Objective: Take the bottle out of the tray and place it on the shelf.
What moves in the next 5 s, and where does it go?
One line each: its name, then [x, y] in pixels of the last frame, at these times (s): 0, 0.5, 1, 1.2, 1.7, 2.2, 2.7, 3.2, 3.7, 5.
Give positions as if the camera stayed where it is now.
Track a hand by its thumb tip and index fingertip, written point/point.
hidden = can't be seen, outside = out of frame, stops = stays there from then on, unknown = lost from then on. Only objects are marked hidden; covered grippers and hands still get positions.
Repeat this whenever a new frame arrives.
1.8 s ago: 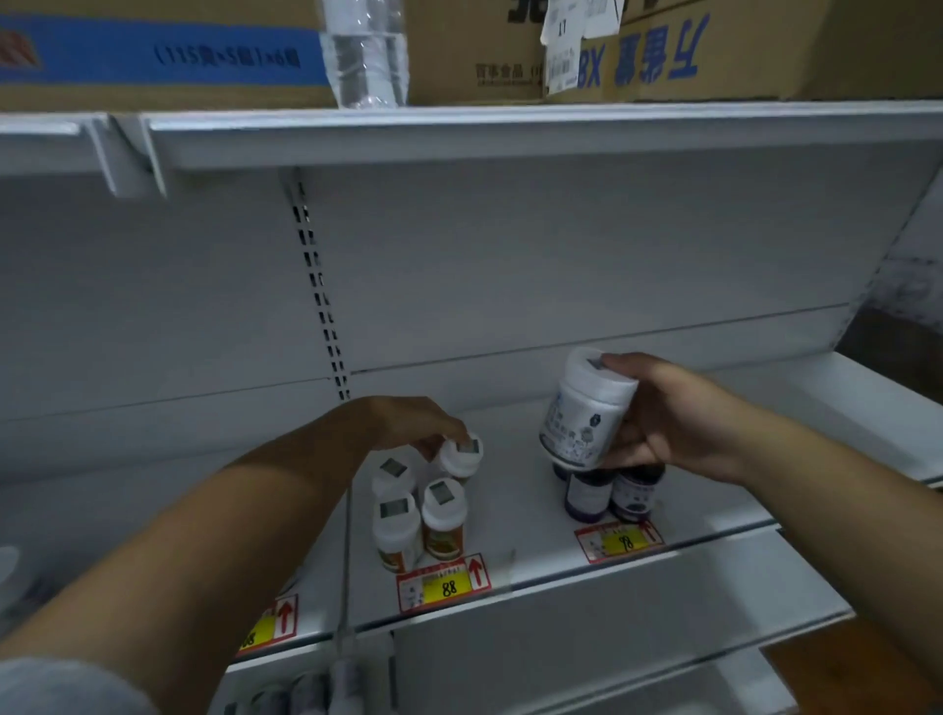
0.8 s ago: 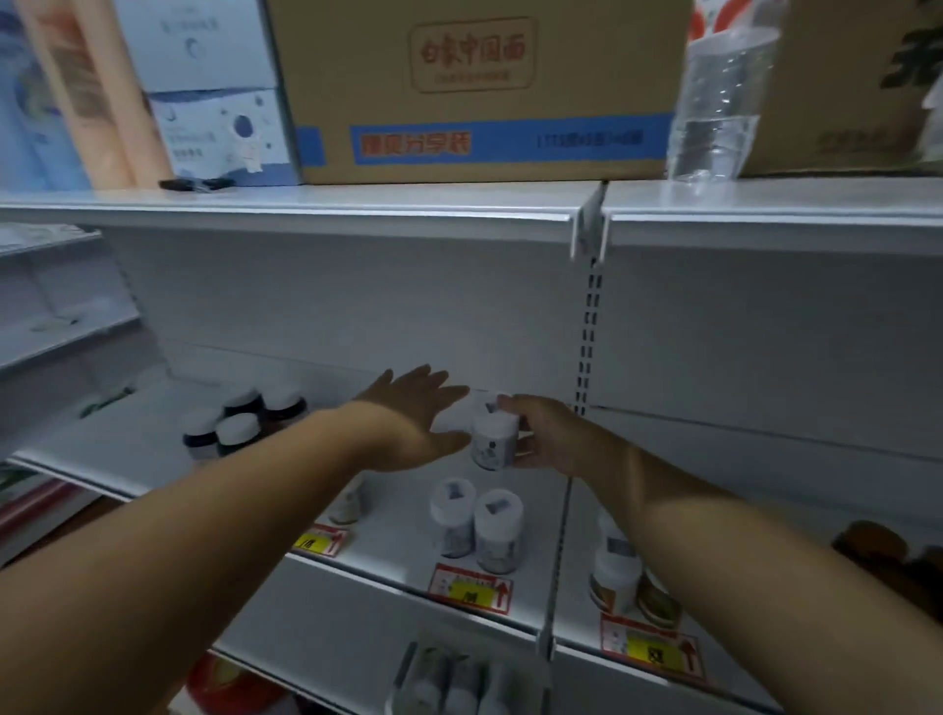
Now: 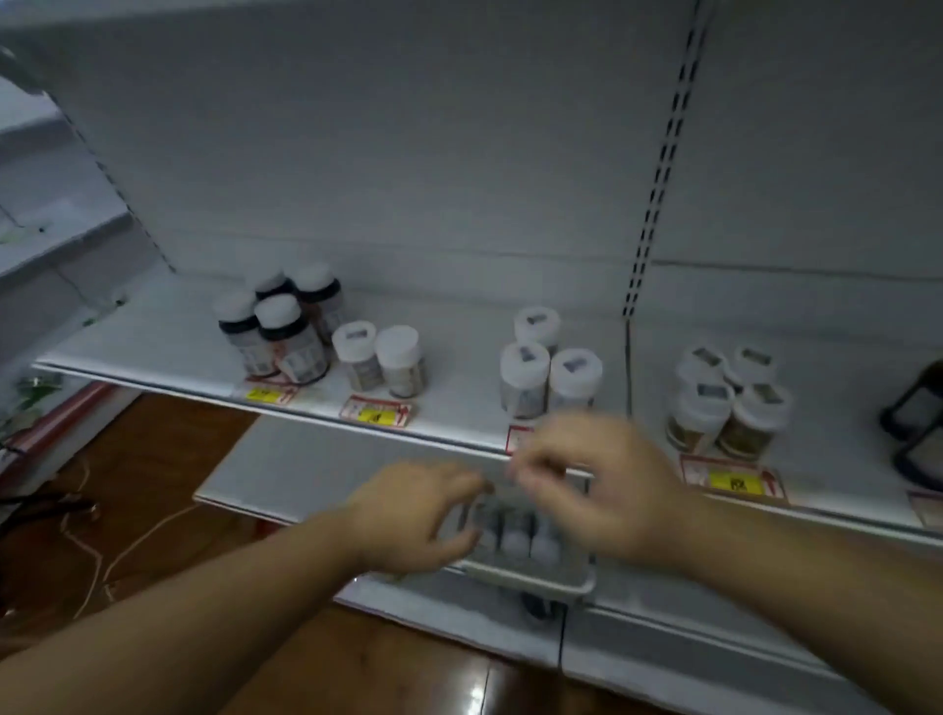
white bottle with gold-trimmed label: [485, 528] [485, 528] [491, 533] [494, 535] [432, 569] [367, 532] [355, 373] [325, 243] [388, 312] hidden
white bottle with gold-trimmed label: [516, 532] [516, 532] [516, 532] [515, 532] [481, 563] [479, 508] [492, 352] [418, 245] [433, 308] hidden
left hand: [482, 523]/[491, 486] [467, 537]/[472, 506] [484, 531]/[489, 505] [488, 550]/[489, 507] [452, 610]/[438, 517] [370, 556]/[390, 471] [331, 313]/[388, 336] [347, 215]/[361, 229] [415, 292]/[416, 305] [471, 283]/[475, 244]
right hand: [512, 456]/[507, 466] [521, 553]/[526, 521] [506, 554]/[521, 499] [508, 552]/[521, 503] [466, 602]/[484, 506] [484, 560]/[487, 452] [522, 308]/[446, 339] [427, 218]/[428, 233] [440, 280]/[439, 297] [511, 311]/[524, 266]

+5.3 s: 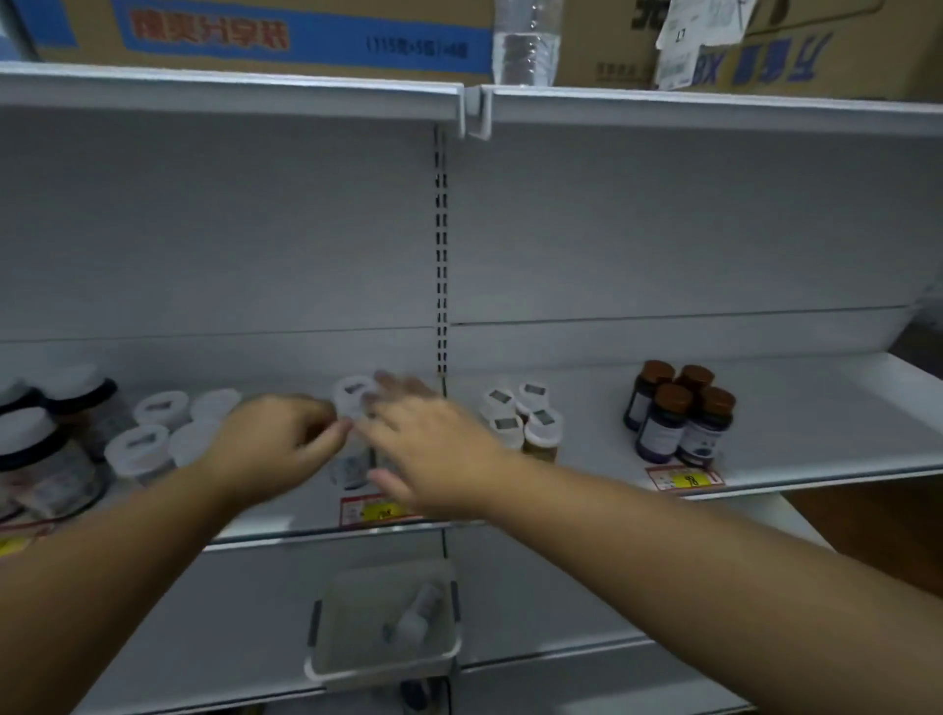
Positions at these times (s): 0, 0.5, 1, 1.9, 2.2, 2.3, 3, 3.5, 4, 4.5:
white bottle with grey-blue label: [417, 615] [417, 615] [409, 623] [455, 476] [454, 386] [444, 368] [401, 401] stops
left hand: [347, 424]/[322, 445] [354, 628]/[344, 594] [347, 658]/[345, 609] [338, 497]/[366, 450] [341, 432]/[357, 384] [341, 409]/[342, 368] [338, 392]/[346, 377] [336, 394]/[364, 403] [336, 389]/[372, 403] [315, 387]/[339, 391]
right hand: [372, 467]/[361, 413] [431, 643]/[420, 617] [408, 630]/[416, 584] [467, 467]/[463, 476] [470, 358]/[457, 384] [452, 337]/[446, 358] [405, 379]/[412, 391] [413, 400]/[403, 391] [418, 396]/[399, 395] [443, 389]/[433, 377]

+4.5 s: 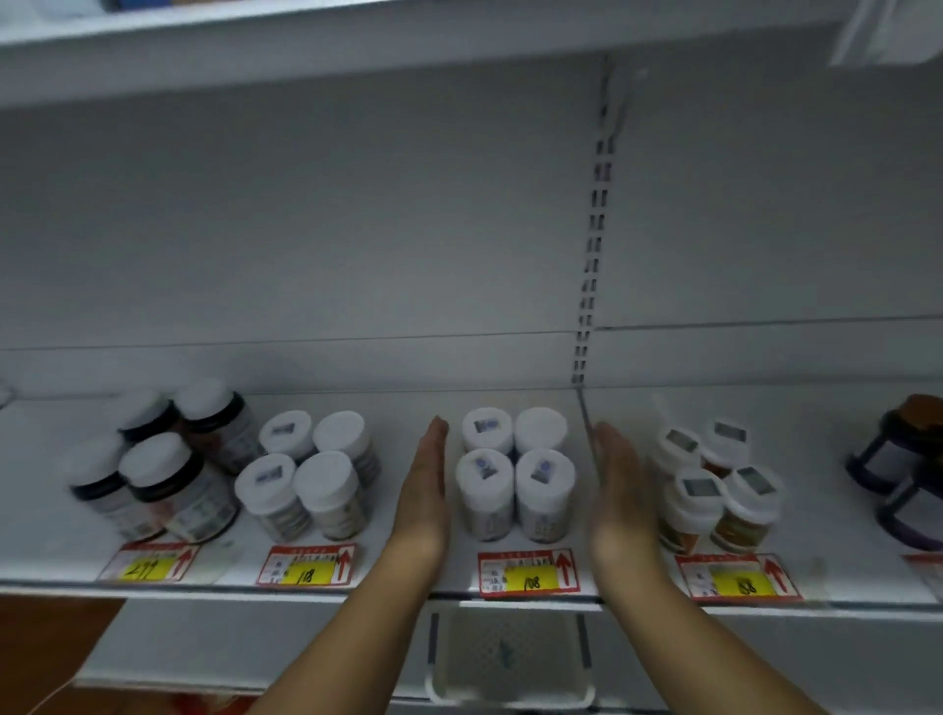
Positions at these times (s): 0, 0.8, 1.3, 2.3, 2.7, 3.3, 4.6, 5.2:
left hand: [447, 425]/[470, 421] [260, 466]/[251, 436] [283, 454]/[284, 419] [81, 425]/[155, 420] [102, 423]/[151, 412] [30, 425]/[82, 364] [675, 455]/[663, 420] [927, 421]/[922, 397]
right hand: [607, 433]/[586, 410] [344, 450]/[371, 416] [352, 447]/[376, 414] [180, 407]/[198, 390] [186, 420]/[186, 400] [261, 469]/[275, 418] [740, 447]/[737, 415] outside

